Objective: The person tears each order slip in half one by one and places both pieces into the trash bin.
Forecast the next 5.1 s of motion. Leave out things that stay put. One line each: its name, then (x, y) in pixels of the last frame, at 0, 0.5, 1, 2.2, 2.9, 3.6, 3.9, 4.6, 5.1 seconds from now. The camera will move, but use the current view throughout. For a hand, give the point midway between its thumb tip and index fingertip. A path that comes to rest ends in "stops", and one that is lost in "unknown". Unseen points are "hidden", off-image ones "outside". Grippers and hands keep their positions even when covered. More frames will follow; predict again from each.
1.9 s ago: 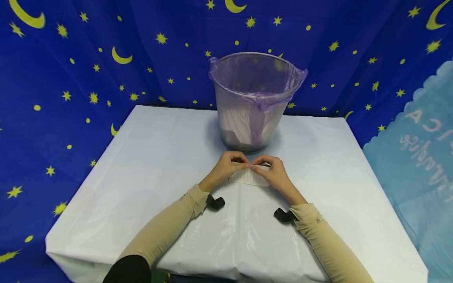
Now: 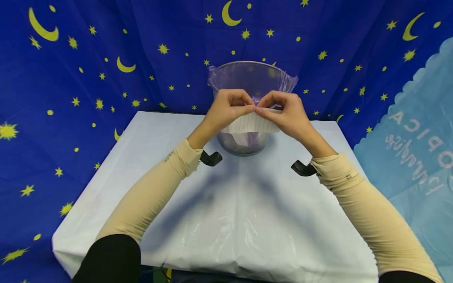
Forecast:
white paper order slip: (252, 123) (254, 100) (255, 73) (252, 55) (255, 61) (269, 55) (282, 54) hidden hidden
left hand: (254, 108) (253, 82) (254, 55) (251, 40) (248, 56) (245, 65) (231, 50) (224, 52) (193, 53)
right hand: (256, 109) (256, 84) (258, 56) (255, 40) (256, 41) (261, 31) (278, 34) (272, 48) (305, 52)

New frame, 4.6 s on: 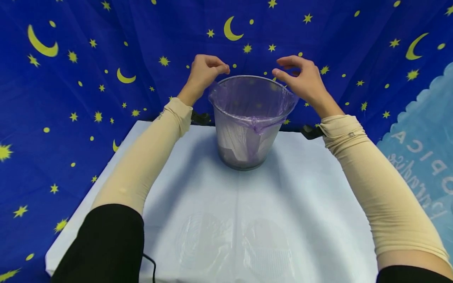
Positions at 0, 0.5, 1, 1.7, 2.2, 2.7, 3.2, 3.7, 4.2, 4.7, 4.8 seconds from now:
left hand: (226, 67) (195, 68) (198, 97) (205, 141) (205, 150) (204, 151) (220, 165) (222, 167) stops
right hand: (275, 65) (309, 69) (303, 99) (285, 147) (282, 158) (280, 161) (264, 170) (261, 172) stops

